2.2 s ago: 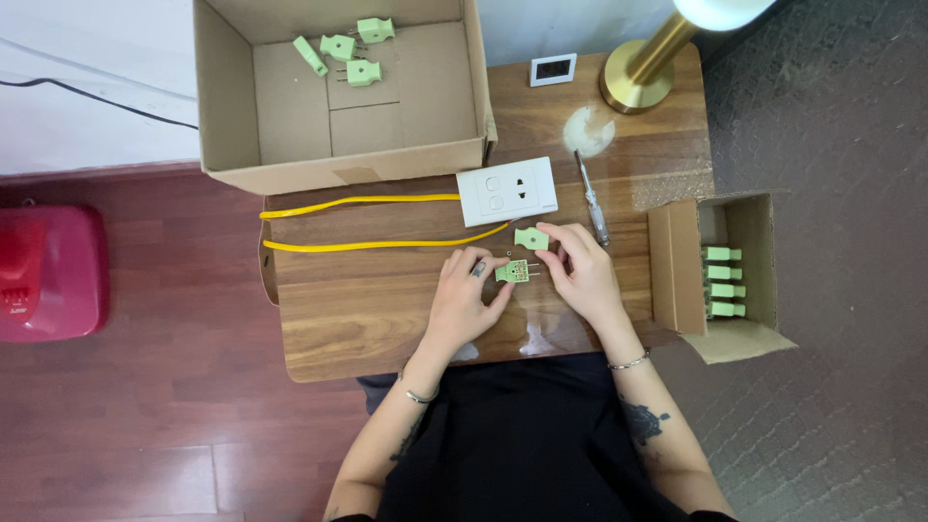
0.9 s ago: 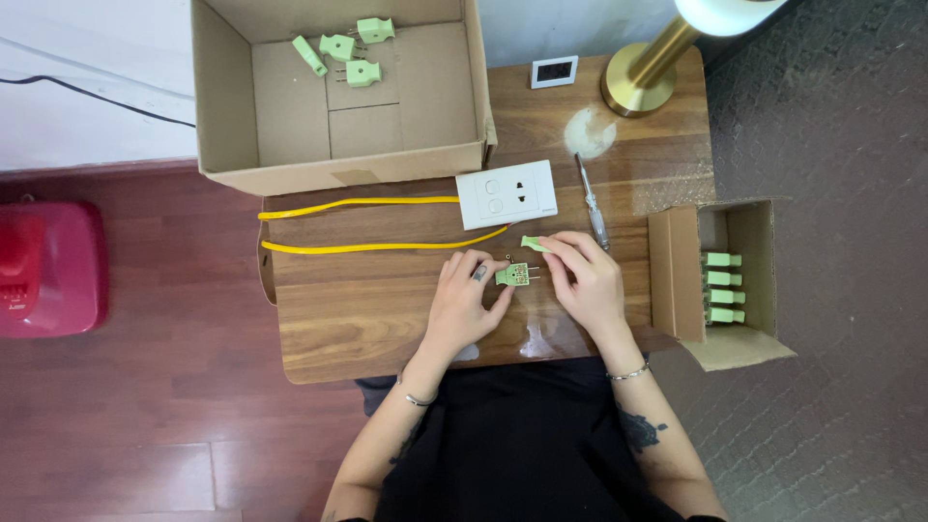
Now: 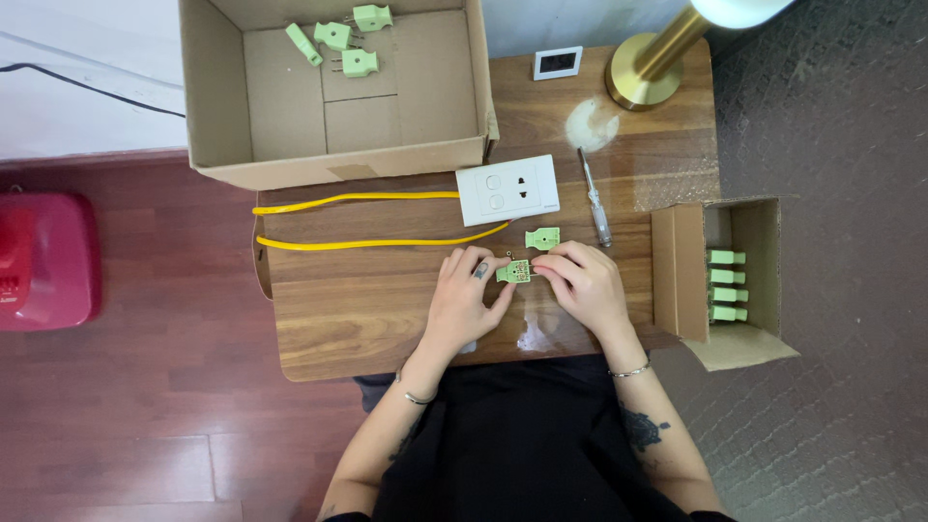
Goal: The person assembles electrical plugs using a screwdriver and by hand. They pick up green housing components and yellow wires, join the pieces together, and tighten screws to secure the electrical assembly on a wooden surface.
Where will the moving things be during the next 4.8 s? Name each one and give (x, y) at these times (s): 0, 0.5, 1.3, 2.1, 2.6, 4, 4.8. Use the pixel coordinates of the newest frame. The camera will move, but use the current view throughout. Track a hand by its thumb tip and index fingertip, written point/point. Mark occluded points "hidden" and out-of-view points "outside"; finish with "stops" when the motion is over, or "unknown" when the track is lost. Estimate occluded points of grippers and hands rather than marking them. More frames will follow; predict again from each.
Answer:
right hand: (536, 264)/(536, 265) (535, 263)/(536, 264) (538, 263)/(538, 264) (547, 258)/(546, 257) (536, 274)/(536, 272) (544, 263)/(545, 263) (522, 467)/(530, 455)

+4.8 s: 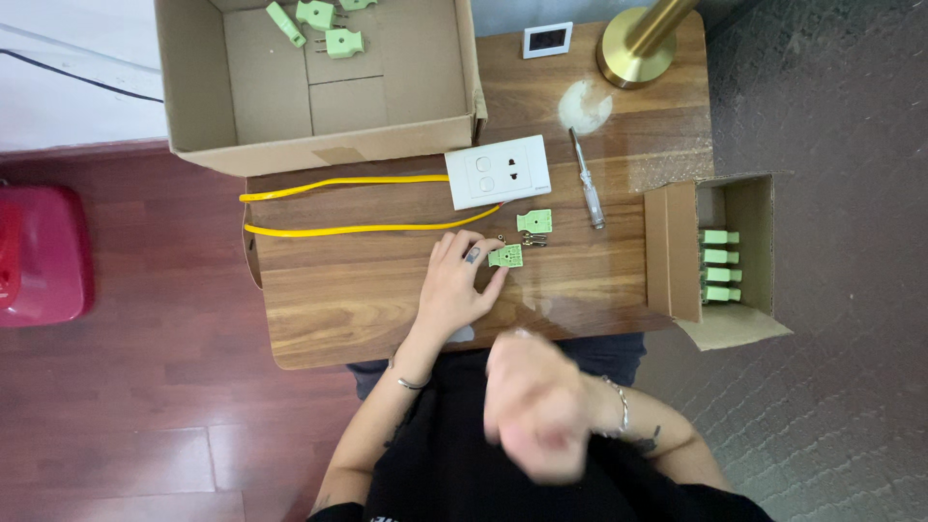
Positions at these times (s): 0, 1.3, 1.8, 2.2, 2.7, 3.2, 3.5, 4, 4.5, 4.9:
left hand: (504, 268)/(500, 245) (505, 268)/(503, 247) (505, 264)/(501, 243) (505, 265)/(501, 243) (504, 266)/(500, 243) (485, 255)/(490, 240) (512, 346)/(504, 347) (541, 440)/(534, 446) (540, 415)/(552, 430) (478, 256)/(495, 244)

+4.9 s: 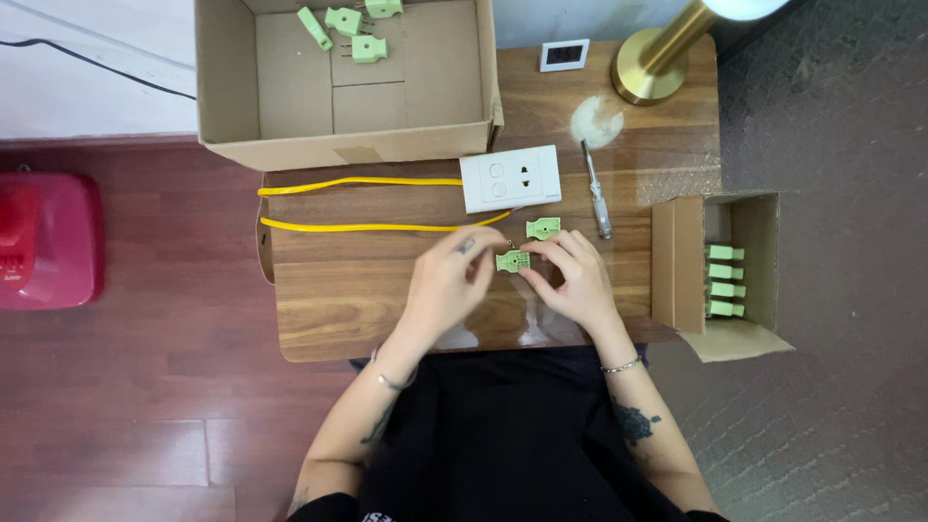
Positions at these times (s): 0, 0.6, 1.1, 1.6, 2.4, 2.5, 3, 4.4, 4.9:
yellow cable: (383, 228) (382, 240) (380, 251) stops
left hand: (488, 257)/(505, 246) (482, 243)/(484, 236) (485, 267)/(488, 261) (495, 267)/(498, 261) (489, 268)/(497, 261) (492, 270)/(499, 261) (491, 261)/(494, 257) (493, 259)/(499, 256) (494, 258)/(502, 256)
right hand: (521, 267)/(524, 250) (518, 271)/(520, 250) (517, 268)/(521, 247) (517, 268)/(522, 248) (518, 269)/(523, 248) (518, 270)/(523, 249) (518, 266)/(524, 246) (548, 250)/(548, 249) (552, 254)/(552, 252)

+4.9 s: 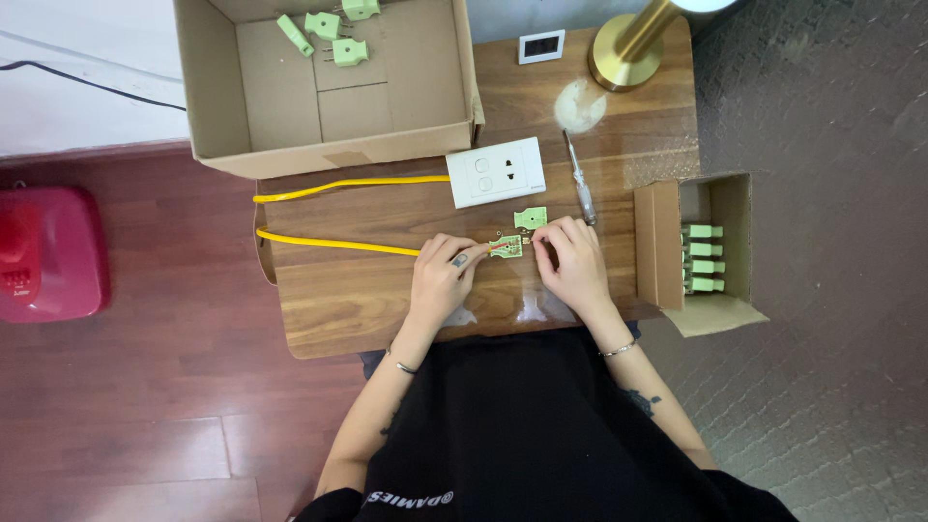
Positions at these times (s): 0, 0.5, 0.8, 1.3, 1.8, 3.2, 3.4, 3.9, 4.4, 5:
right hand: (537, 243)/(537, 242) (525, 249)/(520, 250) (529, 250)/(520, 255) (525, 249)/(520, 249) (537, 235)/(525, 233) (528, 237)/(527, 241) (526, 237)/(526, 239) (531, 240)/(524, 241) (517, 246)/(516, 241) (516, 249)/(517, 238)

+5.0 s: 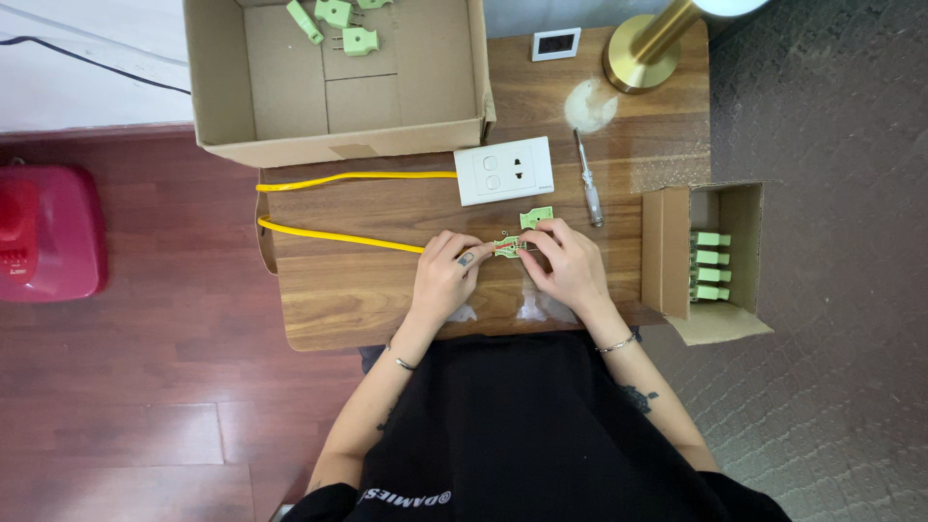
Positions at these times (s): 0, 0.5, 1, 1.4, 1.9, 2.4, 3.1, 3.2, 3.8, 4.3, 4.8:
green plug housing cover: (536, 218) (536, 219) (538, 216) (541, 216) (541, 213) (541, 217) (513, 245) stops
left hand: (485, 248)/(492, 248) (486, 249)/(493, 249) (484, 250)/(494, 249) (483, 249)/(492, 248) (484, 250)/(494, 249) (485, 248)/(493, 248) (485, 250)/(494, 248) (484, 250)/(493, 248) (487, 250)/(491, 247) (506, 262)/(507, 244) (504, 258)/(507, 253)
right hand: (522, 250)/(523, 239) (547, 228)/(542, 217) (544, 231)/(543, 213) (550, 226)/(549, 208) (543, 229)/(552, 203) (542, 232)/(551, 210) (520, 255)/(519, 232) (519, 256)/(517, 233) (516, 257)/(514, 236) (517, 261)/(514, 251) (524, 260)/(521, 253)

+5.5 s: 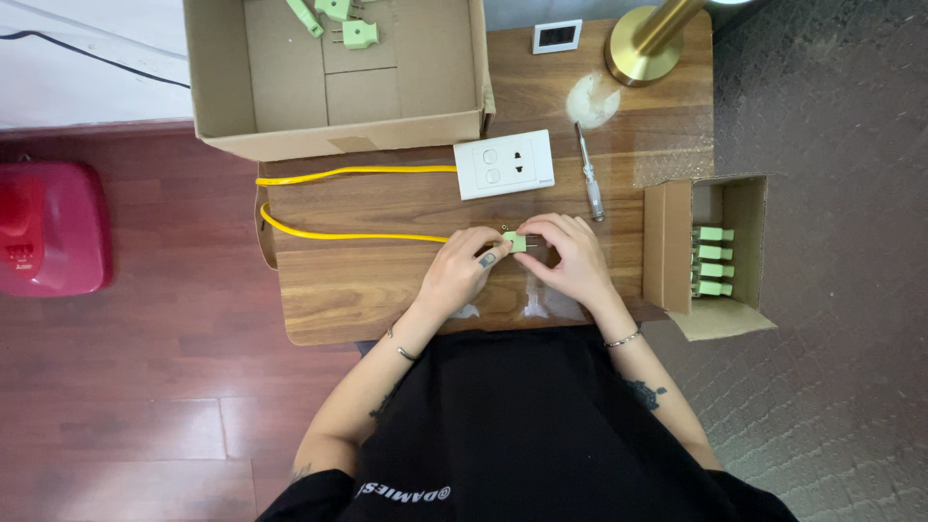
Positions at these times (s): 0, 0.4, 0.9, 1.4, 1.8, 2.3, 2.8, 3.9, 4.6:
left hand: (501, 249)/(505, 250) (503, 252)/(504, 250) (482, 239)/(498, 235) (486, 232)/(491, 226) (495, 228)/(493, 227) (493, 230)/(492, 229) (509, 244)/(509, 241) (502, 256)/(503, 248) (506, 252)/(508, 246)

